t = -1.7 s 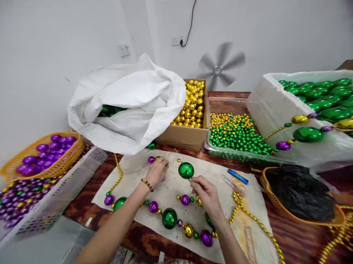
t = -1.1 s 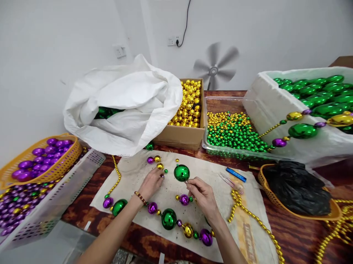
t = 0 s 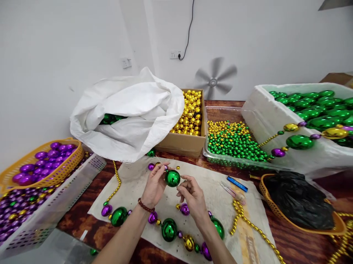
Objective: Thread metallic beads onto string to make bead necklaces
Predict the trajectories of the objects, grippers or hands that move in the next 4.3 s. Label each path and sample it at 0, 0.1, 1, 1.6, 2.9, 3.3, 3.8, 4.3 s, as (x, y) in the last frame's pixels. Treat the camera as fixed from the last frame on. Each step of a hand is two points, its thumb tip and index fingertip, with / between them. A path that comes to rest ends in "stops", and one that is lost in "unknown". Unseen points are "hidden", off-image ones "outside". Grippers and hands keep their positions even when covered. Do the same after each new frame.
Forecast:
long beading needle: (179, 182) (177, 182) (196, 161) (227, 120) (211, 90) (194, 111) (184, 147) (180, 147)
large green bead: (173, 178) (171, 178) (174, 188) (173, 196) (179, 212) stops
small purple bead: (166, 168) (165, 167) hidden hidden hidden (172, 200) stops
left hand: (165, 165)/(168, 163) (165, 162)/(168, 164) (184, 176)/(186, 180) (181, 185)/(183, 184) (170, 195)/(172, 199) (165, 192)/(167, 193) (150, 155)/(152, 151) (161, 170)/(160, 166)
right hand: (178, 186)/(180, 179) (175, 186)/(178, 178) (188, 163)/(186, 169) (219, 141)/(214, 147) (195, 132)/(191, 132) (186, 142)/(180, 141) (184, 164)/(180, 166) (182, 168)/(178, 163)

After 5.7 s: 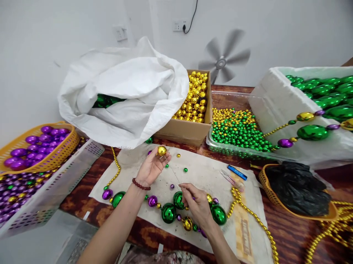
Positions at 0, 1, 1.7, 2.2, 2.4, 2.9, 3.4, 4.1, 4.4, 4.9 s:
long beading needle: (175, 175) (187, 149) (186, 154) (173, 166) (172, 167) (171, 168) (171, 169) (176, 161) (171, 164) (168, 164)
medium gold bead: (162, 151) (190, 161) (190, 169) (180, 175) (180, 177) (179, 178) (178, 178) (182, 174) (179, 176) (178, 178)
small green bead: (167, 166) (167, 166) (167, 165) (165, 157) (161, 155) (159, 155) (163, 159) (178, 165) (174, 167) (172, 170)
medium purple bead: (149, 153) (149, 153) (149, 153) (149, 153) (149, 153) (149, 153) (149, 153) (151, 153) (159, 155) (159, 149)
small purple bead: hidden (152, 181) hidden hidden hidden hidden hidden (157, 166) hidden hidden
left hand: (158, 147)/(162, 147) (150, 184)/(154, 183) (164, 167)/(166, 164) (164, 157)/(166, 154) (160, 155)/(161, 153) (158, 153)/(160, 152) (161, 155)/(165, 157) (153, 153)/(153, 148) (156, 153)/(157, 151) (156, 148)/(156, 147)
right hand: (183, 188)/(177, 188) (192, 173)/(188, 171) (192, 178)/(189, 178) (186, 183)/(181, 184) (187, 185)/(181, 185) (187, 187)/(180, 187) (185, 186)/(180, 186) (186, 182)/(183, 184) (184, 184)/(180, 186) (183, 186)/(179, 188)

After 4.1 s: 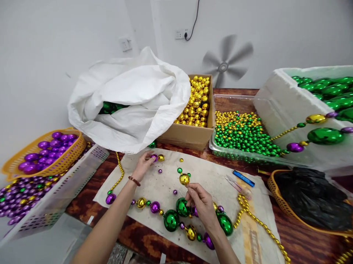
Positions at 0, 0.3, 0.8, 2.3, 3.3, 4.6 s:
long beading needle: (178, 166) (173, 169) (170, 169) (167, 169) (181, 187) (176, 159)
medium gold bead: (184, 180) (181, 181) (180, 184) (177, 184) (178, 180) (192, 181)
small green bead: (180, 170) (176, 173) (174, 175) (170, 176) (174, 170) (188, 173)
medium purple bead: (154, 158) (161, 159) (161, 154) (158, 155) (169, 162) (180, 166)
small gold bead: (181, 160) (181, 160) (181, 160) (181, 160) (181, 160) (171, 151)
left hand: (155, 157)/(156, 153) (158, 158)/(159, 155) (158, 153)/(158, 151) (155, 154)/(157, 149) (167, 162)/(168, 156) (171, 150)/(173, 147)
right hand: (189, 188)/(185, 190) (186, 190)/(182, 192) (186, 192)/(181, 194) (183, 193)/(178, 196) (183, 189)/(179, 190) (198, 187)/(195, 195)

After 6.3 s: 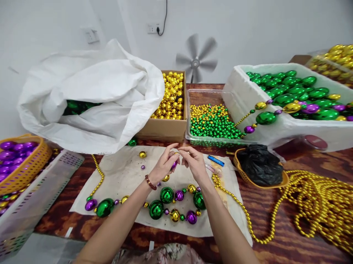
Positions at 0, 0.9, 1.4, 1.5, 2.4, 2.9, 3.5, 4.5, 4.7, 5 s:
long beading needle: (176, 150) (189, 148) (203, 118) (205, 110) (145, 142) (170, 142) (159, 153) (151, 171) (151, 171) (148, 168)
green, gold and purple bead necklace: (156, 210) (155, 210) (153, 215) (152, 217) (155, 211) stops
medium gold bead: (165, 177) (163, 179) (153, 181) (153, 184) (150, 181) stops
medium purple bead: (173, 166) (167, 169) (160, 176) (158, 177) (140, 178) stops
left hand: (179, 154)/(179, 145) (179, 163)/(180, 165) (169, 170)/(171, 169) (166, 171)/(167, 170) (134, 177)/(138, 178) (130, 176)/(134, 177) (135, 146)/(137, 137) (126, 140)/(133, 138) (127, 141)/(133, 138) (128, 145)/(134, 140)
right hand: (181, 152)/(178, 152) (190, 145)/(189, 145) (197, 137)/(194, 145) (198, 131)/(196, 139) (144, 163)/(146, 162) (163, 158)/(162, 157) (158, 171)/(155, 171) (159, 183)/(155, 185) (158, 182)/(154, 184) (156, 180)/(152, 183)

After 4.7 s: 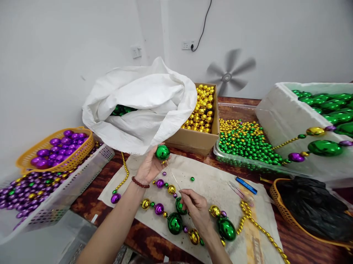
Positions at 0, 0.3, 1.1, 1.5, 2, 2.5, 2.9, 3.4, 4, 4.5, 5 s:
long beading needle: (176, 180) (173, 176) (180, 158) (187, 165) (177, 165) (171, 171) (170, 172) (171, 163) (171, 165) (170, 165) (182, 184)
large green bead: (162, 153) (164, 156) (182, 175) (188, 181) (184, 180) (178, 183) (177, 184) (180, 179) (179, 180) (178, 181) (178, 175)
small purple bead: (164, 174) (164, 174) hidden hidden hidden (162, 159) (161, 159) (174, 169) (173, 170) (172, 171) (172, 165)
medium gold bead: (164, 163) (164, 163) (164, 163) (164, 163) (164, 163) (164, 163) (164, 163) (166, 161) (164, 155) (164, 153) (170, 157)
left hand: (159, 146)/(163, 144) (161, 150)/(165, 146) (173, 164)/(178, 163) (167, 171)/(170, 173) (167, 168)/(168, 168) (162, 160)/(163, 155) (161, 159)/(163, 156) (168, 164)/(170, 158) (163, 153)/(165, 151) (162, 151)/(165, 149) (169, 156)/(170, 151)
right hand: (182, 194)/(177, 195) (180, 191)/(175, 193) (184, 185)/(182, 190) (188, 191)/(185, 196) (187, 190)/(185, 195) (184, 192)/(183, 199) (184, 194)/(183, 200) (184, 187)/(184, 195) (184, 189)/(183, 195) (184, 189)/(183, 196) (183, 184)/(182, 190)

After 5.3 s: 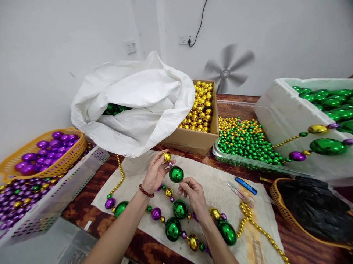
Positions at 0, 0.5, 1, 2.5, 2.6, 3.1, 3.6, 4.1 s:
long beading needle: (181, 182) (176, 151) (185, 158) (203, 145) (197, 146) (175, 146) (174, 144) (167, 168)
large green bead: (176, 174) (174, 171) (171, 176) (159, 181) (157, 182) (148, 184) stops
small purple bead: (170, 164) hidden hidden hidden hidden hidden (150, 176) hidden
medium gold bead: (167, 157) (176, 155) (182, 162) (161, 163) (158, 162) (156, 173) stops
small green bead: (191, 180) (191, 180) (191, 180) (191, 180) (191, 180) (180, 174) (168, 167) (156, 159)
left hand: (166, 156)/(167, 151) (178, 153)/(180, 150) (185, 164)/(188, 161) (164, 163)/(163, 160) (161, 162)/(159, 160) (172, 176)/(174, 176) (189, 179)/(193, 181) (156, 159)/(158, 157)
right hand: (180, 182)/(181, 186) (184, 170)/(183, 171) (184, 156)/(187, 159) (195, 157)/(193, 161) (189, 160)/(187, 162) (173, 162)/(173, 162) (173, 161)/(173, 160) (172, 173)/(171, 176)

